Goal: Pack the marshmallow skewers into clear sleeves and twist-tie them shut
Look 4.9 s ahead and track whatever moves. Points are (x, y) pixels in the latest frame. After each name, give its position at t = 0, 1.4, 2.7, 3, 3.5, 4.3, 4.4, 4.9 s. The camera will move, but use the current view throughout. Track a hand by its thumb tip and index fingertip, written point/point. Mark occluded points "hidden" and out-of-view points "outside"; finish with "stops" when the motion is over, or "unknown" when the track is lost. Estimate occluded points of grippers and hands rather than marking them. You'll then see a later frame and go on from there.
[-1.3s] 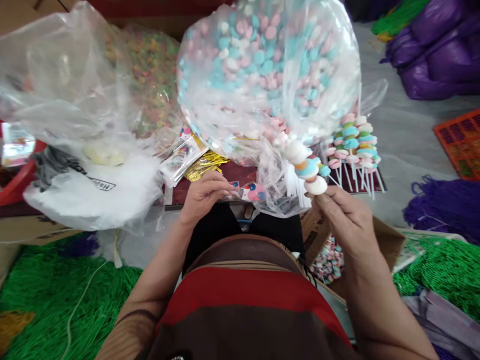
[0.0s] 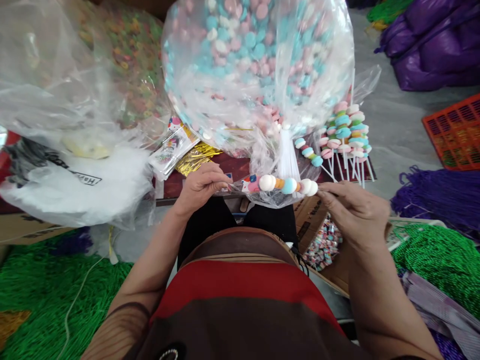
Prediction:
marshmallow skewer: (289, 186) (277, 181) (263, 177) (254, 179) (254, 169) (233, 166) (230, 163) (226, 169)
clear printed sleeve: (246, 185) (246, 181) (229, 164) (216, 157) (231, 153) (209, 143) (213, 140) (208, 155)
left hand: (227, 185)/(232, 182) (230, 179)/(231, 176) (165, 139)/(223, 134) (211, 166)/(236, 140) (232, 172)/(241, 148) (243, 151)/(241, 164) (253, 166)/(249, 166) (194, 130)/(211, 136)
right hand: (317, 190)/(312, 190) (303, 185)/(301, 187) (286, 184)/(285, 184) (276, 186)/(275, 184) (270, 187)/(268, 184) (256, 194)/(252, 193) (256, 192)/(253, 192) (256, 196)/(251, 196)

